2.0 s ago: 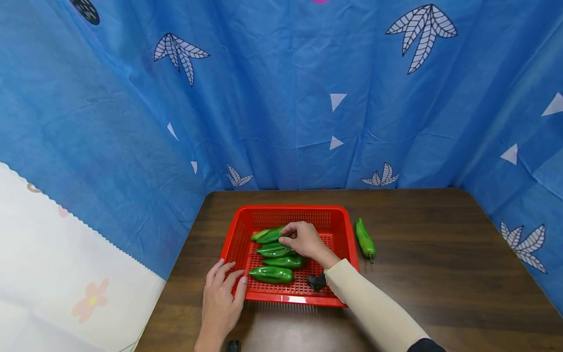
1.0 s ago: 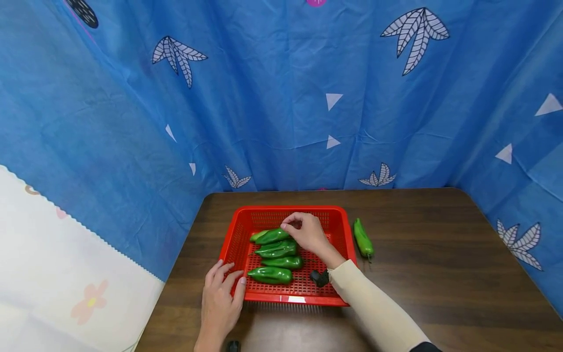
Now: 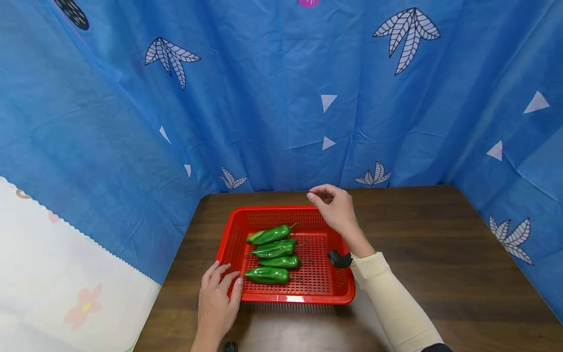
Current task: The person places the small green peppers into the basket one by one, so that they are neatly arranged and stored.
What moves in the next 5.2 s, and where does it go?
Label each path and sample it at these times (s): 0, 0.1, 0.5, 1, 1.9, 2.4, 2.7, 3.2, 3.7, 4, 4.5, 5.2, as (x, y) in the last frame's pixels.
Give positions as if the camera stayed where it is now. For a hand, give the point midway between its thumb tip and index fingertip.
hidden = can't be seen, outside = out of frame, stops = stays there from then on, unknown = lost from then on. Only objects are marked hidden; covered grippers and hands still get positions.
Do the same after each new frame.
light green pepper: (358, 238) (358, 238) (358, 238) (358, 238) (358, 238) (358, 238) (358, 238) (357, 235) (358, 235) (356, 234) (359, 232) (371, 221)
right hand: (309, 195) (313, 194) (330, 189) (354, 192) (373, 218) (369, 230) (365, 234) (358, 240) (359, 240) (360, 241) (364, 240) (375, 228)

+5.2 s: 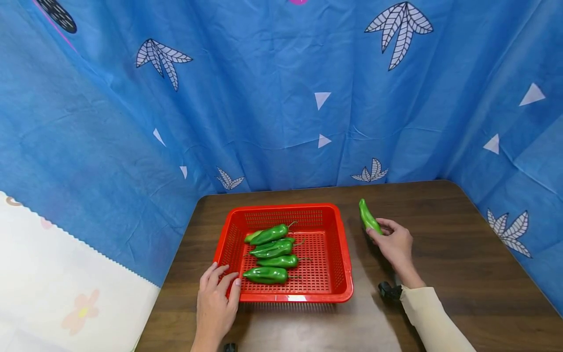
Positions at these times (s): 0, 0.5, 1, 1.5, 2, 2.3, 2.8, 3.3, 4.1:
light green pepper: (369, 218) (366, 204) (362, 198) (344, 189) (318, 188) (305, 193) (290, 201) (273, 216) (265, 235)
right hand: (373, 226) (371, 212) (366, 206) (349, 196) (323, 196) (310, 200) (295, 209) (278, 224) (270, 241)

